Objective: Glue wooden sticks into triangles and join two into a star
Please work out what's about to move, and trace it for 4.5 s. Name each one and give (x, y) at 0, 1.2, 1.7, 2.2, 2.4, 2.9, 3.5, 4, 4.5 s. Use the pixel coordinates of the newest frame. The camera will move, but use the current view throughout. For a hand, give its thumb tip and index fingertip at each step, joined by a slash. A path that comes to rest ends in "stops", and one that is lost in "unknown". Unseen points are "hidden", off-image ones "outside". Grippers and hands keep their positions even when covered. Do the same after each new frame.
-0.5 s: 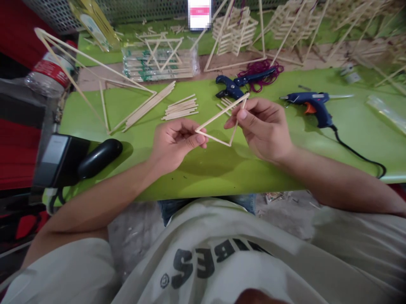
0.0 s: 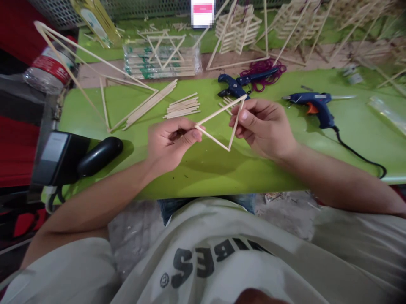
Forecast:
small wooden stick triangle: (224, 124) (250, 95) (220, 136) (216, 145) (218, 144) (221, 149) (217, 151) (211, 156) (217, 155)
right hand: (236, 112)/(234, 114) (265, 84)/(261, 93) (230, 124)/(229, 127) (225, 135)/(225, 134) (228, 133)/(227, 133) (228, 139)/(226, 135) (224, 146)/(222, 138) (220, 154)/(217, 143) (224, 149)/(222, 141)

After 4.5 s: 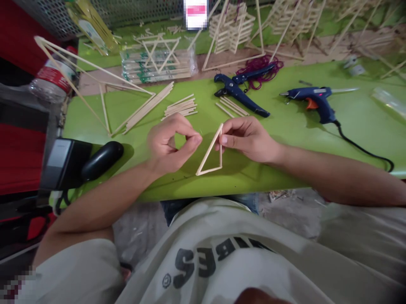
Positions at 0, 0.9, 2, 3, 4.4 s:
small wooden stick triangle: (213, 155) (213, 147) (198, 126) (215, 158) (211, 163)
left hand: (203, 137)/(196, 141) (210, 143)/(208, 132) (178, 112)/(177, 113) (216, 153)/(214, 142) (221, 153)/(214, 148)
right hand: (219, 150)/(218, 142) (212, 155)/(217, 144) (262, 94)/(229, 117) (218, 168)/(226, 161) (215, 169)/(226, 164)

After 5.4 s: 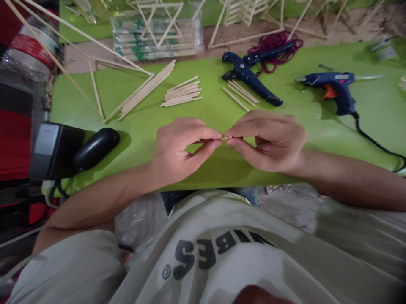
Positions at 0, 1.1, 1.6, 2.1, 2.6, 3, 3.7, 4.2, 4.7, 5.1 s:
small wooden stick triangle: (219, 139) (204, 132) (204, 131) (201, 144) (196, 120) (214, 122) (227, 145) (224, 144) (219, 154) (220, 157)
left hand: (221, 139)/(224, 144) (221, 143)/(224, 147) (219, 141)/(223, 144) (206, 126)/(207, 123) (221, 131)/(198, 126) (191, 118)/(193, 98) (218, 143)/(218, 144) (214, 137)/(216, 134) (218, 142)/(221, 146) (222, 146)/(213, 153)
right hand: (228, 144)/(226, 144) (226, 152)/(227, 150) (218, 155)/(221, 136) (230, 150)/(230, 118) (215, 153)/(213, 139) (231, 141)/(229, 128) (225, 143)/(235, 141) (224, 146)/(231, 142) (219, 158)/(229, 159) (221, 163)/(235, 162)

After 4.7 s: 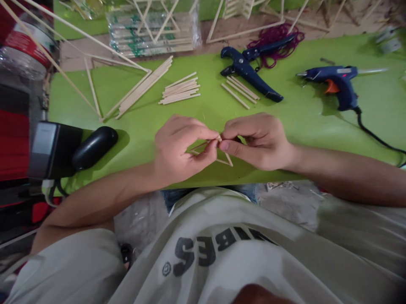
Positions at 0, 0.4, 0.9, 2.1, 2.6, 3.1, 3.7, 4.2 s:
small wooden stick triangle: (218, 152) (218, 155) (221, 154) (207, 138) (203, 133) (184, 103) (170, 93) (167, 90)
left hand: (216, 140)/(219, 143) (221, 144)/(212, 151) (222, 140)/(220, 142) (210, 127)/(202, 128) (204, 125)/(199, 124) (168, 89)/(171, 93) (148, 72)/(150, 76) (144, 75)/(150, 78)

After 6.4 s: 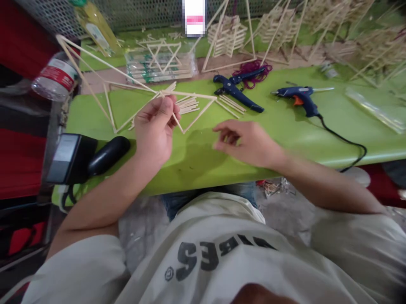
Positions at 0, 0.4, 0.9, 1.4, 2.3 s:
small wooden stick triangle: (186, 107) (185, 108) (181, 103) (180, 103) (165, 91)
left hand: (170, 99)/(172, 104) (168, 99)/(169, 106) (159, 94)/(160, 101) (160, 95)/(163, 102) (137, 81)/(144, 87)
right hand: (199, 145)/(201, 135) (193, 138)/(197, 145) (181, 149)/(189, 133) (187, 137)/(203, 144) (207, 114)/(225, 112)

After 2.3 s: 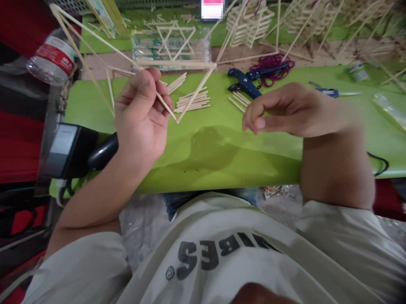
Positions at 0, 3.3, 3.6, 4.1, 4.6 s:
small wooden stick triangle: (178, 84) (210, 121) (213, 128) (203, 127) (198, 124)
blue hot glue gun: (324, 92) outside outside (286, 105) (284, 119)
left hand: (146, 68)/(153, 77) (206, 114)/(203, 113) (212, 119)/(206, 118) (213, 122)/(211, 123) (203, 122)/(203, 116)
right hand: (225, 114)/(243, 113) outside/(391, 68) (377, 53)/(349, 67) (280, 110)/(254, 122) (263, 129)/(248, 132)

